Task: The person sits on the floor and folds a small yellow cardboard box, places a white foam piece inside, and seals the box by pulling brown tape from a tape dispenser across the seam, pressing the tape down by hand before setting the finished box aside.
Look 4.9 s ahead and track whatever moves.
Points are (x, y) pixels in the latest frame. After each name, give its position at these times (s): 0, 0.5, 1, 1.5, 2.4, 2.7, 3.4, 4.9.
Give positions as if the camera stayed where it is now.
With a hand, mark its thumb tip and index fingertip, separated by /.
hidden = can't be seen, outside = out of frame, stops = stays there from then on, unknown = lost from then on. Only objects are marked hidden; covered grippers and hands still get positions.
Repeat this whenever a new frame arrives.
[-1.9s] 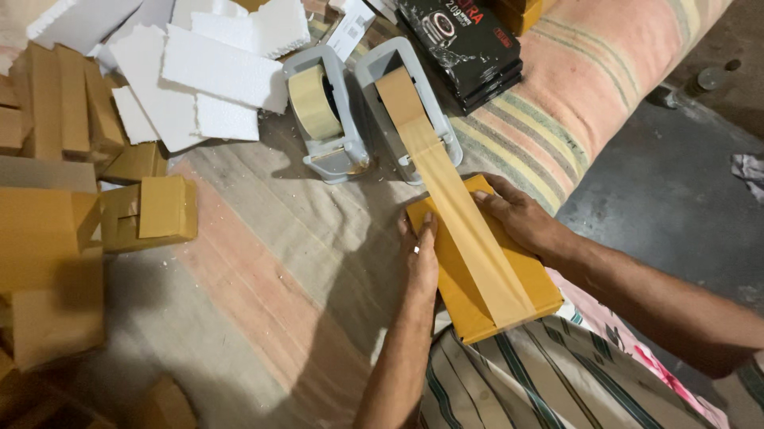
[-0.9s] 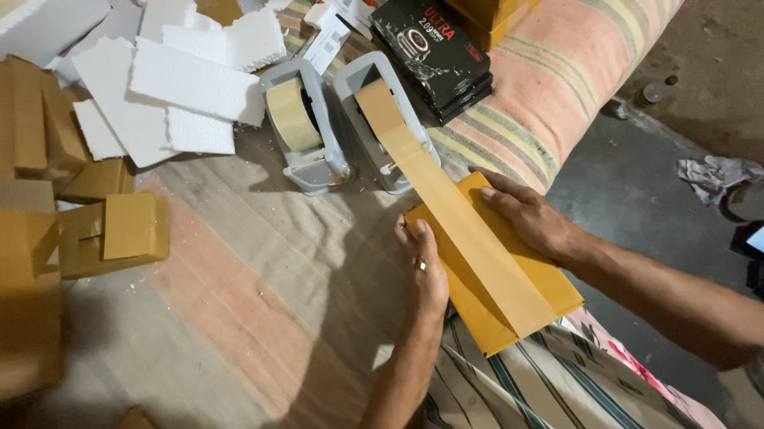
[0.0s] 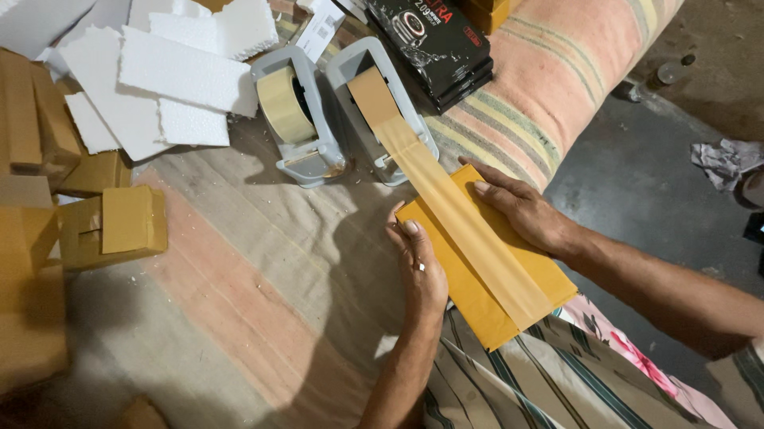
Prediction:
small yellow cardboard box: (486, 257) (486, 257) (485, 256) (480, 252) (462, 232) stops
strip of brown packing tape: (457, 223) (457, 221) (457, 220) (452, 217) (438, 196) (425, 184) (437, 194) (433, 197)
left hand: (407, 222)/(406, 201) (407, 222)/(406, 200) (407, 221)/(406, 200) (406, 219)/(403, 198) (422, 210)/(405, 195) (417, 213)/(404, 195) stops
right hand: (479, 186)/(463, 162) (480, 185)/(462, 162) (481, 185)/(463, 160) (479, 184)/(462, 162) (446, 312)/(453, 230) (426, 283)/(436, 200) (447, 300)/(452, 220) (430, 234)/(446, 158)

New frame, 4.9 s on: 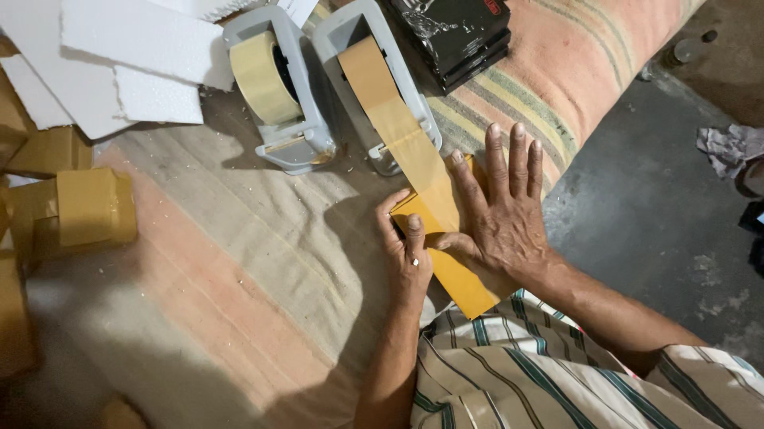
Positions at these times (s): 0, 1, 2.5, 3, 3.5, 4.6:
small yellow cardboard box: (466, 236) (465, 248) (455, 211) (442, 200) (445, 188) (456, 218)
strip of brown packing tape: (437, 200) (446, 210) (431, 173) (418, 151) (418, 125) (438, 167)
left hand: (412, 217)/(406, 193) (417, 228)/(408, 201) (408, 196)/(393, 180) (414, 203)/(387, 186) (417, 161)/(370, 141) (433, 214)/(382, 192)
right hand: (432, 243)/(454, 154) (487, 331)/(470, 265) (445, 179)/(458, 143) (442, 165)/(468, 129) (466, 133)/(478, 95) (511, 145)/(506, 130)

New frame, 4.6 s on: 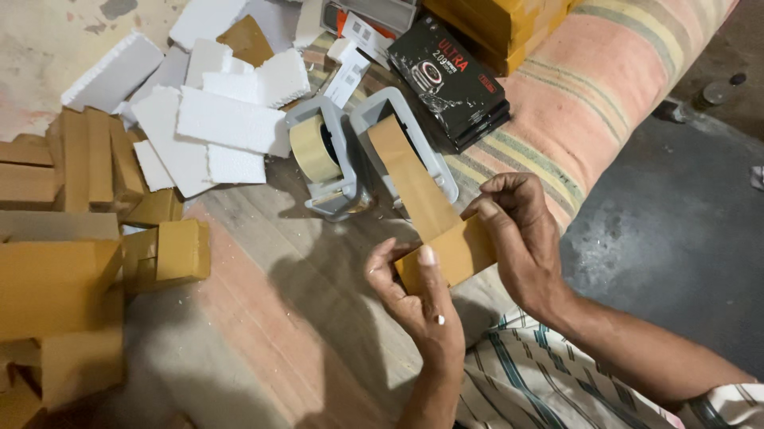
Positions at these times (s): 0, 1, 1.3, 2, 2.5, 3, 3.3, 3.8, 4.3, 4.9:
small yellow cardboard box: (451, 259) (465, 276) (468, 276) (479, 290) (484, 296) (471, 297) (462, 300) (463, 287) (455, 296) (456, 299)
strip of brown packing tape: (436, 220) (440, 245) (443, 244) (454, 257) (458, 262) (447, 268) (444, 272) (443, 261) (436, 267) (437, 273)
left hand: (433, 255)/(396, 239) (366, 303)/(410, 256) (413, 255)/(404, 242) (435, 280)/(406, 248) (424, 259)/(402, 243) (418, 347)/(423, 283) (463, 380)/(434, 311) (465, 368)/(442, 321) (455, 392)/(434, 340) (454, 394)/(435, 347)
right hand: (489, 203)/(487, 192) (484, 222)/(477, 224) (467, 222)/(466, 211) (478, 243)/(476, 217) (480, 237)/(481, 218) (528, 317)/(492, 257) (518, 365)/(487, 292) (508, 346)/(484, 288) (506, 375)/(480, 307) (495, 322)/(492, 271)

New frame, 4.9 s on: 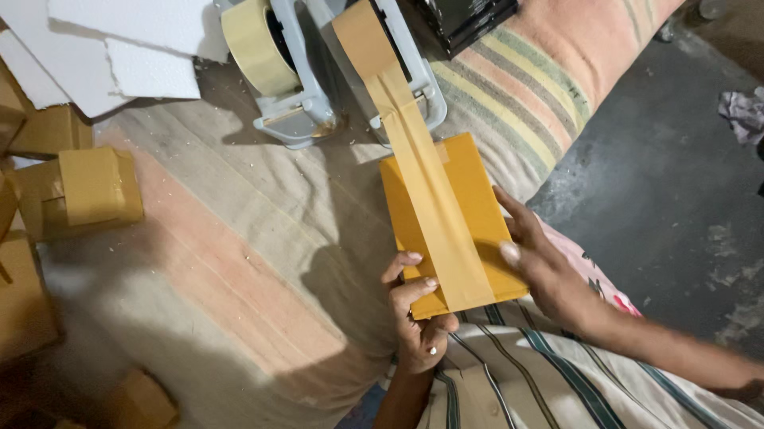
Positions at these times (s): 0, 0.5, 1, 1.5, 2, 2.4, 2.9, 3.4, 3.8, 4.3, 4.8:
small yellow cardboard box: (454, 226) (455, 225) (458, 227) (465, 226) (466, 225) (460, 229) (467, 227) (469, 228) stops
strip of brown packing tape: (432, 197) (431, 194) (438, 193) (440, 194) (442, 195) (440, 192) (444, 196) stops
left hand: (453, 330)/(427, 280) (380, 259)/(383, 221) (404, 172)/(394, 157) (402, 173)/(396, 158) (389, 169)/(389, 154) (377, 171)/(382, 157) (387, 165)/(391, 150) (383, 165)/(389, 148) (383, 167)/(392, 151) stops
right hand: (503, 251)/(494, 193) (489, 234)/(492, 180) (499, 235)/(495, 177) (481, 170)/(472, 143) (464, 132)/(448, 118) (458, 139)/(441, 119) (468, 139)/(450, 120) (467, 140)/(449, 122) (471, 141)/(449, 124) stops

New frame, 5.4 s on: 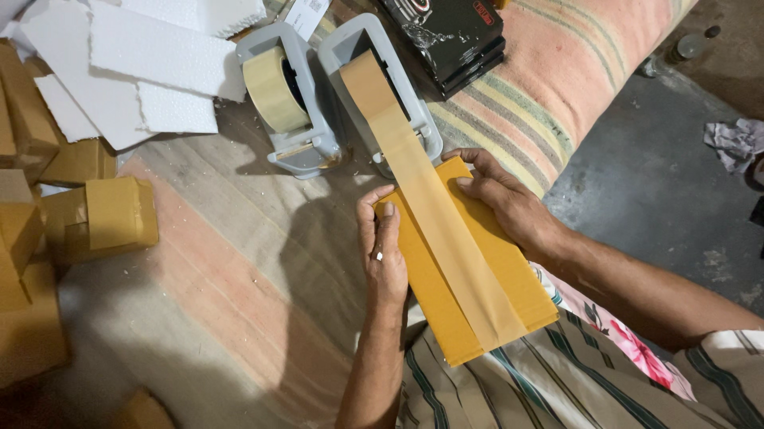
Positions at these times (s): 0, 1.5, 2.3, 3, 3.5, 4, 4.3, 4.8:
small yellow cardboard box: (466, 261) (464, 248) (459, 249) (460, 242) (459, 242) (457, 241) (456, 238) (458, 245)
strip of brown packing tape: (443, 230) (448, 227) (428, 207) (428, 202) (442, 223) stops
left hand: (385, 208)/(392, 190) (433, 195)/(428, 182) (425, 198)/(422, 195) (386, 189)/(404, 194) (412, 199)/(404, 194) (435, 212)/(404, 194) (429, 204)/(404, 193) (420, 209)/(404, 199)
right hand: (465, 183)/(446, 164) (453, 224)/(451, 165) (416, 310)/(433, 218) (420, 305)/(428, 214) (448, 328)/(443, 252) (435, 224)/(440, 168) (429, 218)/(441, 171) (432, 220)/(438, 178)

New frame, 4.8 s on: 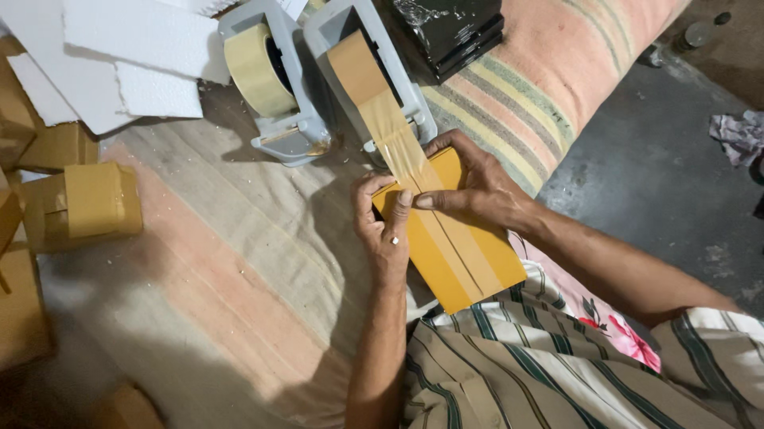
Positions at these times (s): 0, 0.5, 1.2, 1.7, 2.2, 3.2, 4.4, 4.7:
small yellow cardboard box: (450, 230) (447, 232) (454, 267) (458, 265) (460, 267) (400, 313) (406, 336) (402, 339)
strip of brown packing tape: (436, 209) (433, 212) (439, 232) (444, 235) (446, 240) (369, 304) (395, 357) (395, 369)
left hand: (410, 191)/(393, 181) (402, 192)/(393, 183) (386, 150)/(395, 157) (401, 139)/(406, 153) (406, 146)/(407, 165) (344, 286)/(333, 270) (385, 339)/(373, 323) (381, 336)/(381, 328)
right hand: (422, 203)/(430, 159) (423, 194)/(429, 165) (416, 192)/(426, 163) (423, 199)/(431, 170) (426, 205)/(436, 177) (390, 329)/(384, 277) (399, 401)/(408, 310) (398, 402)/(417, 317)

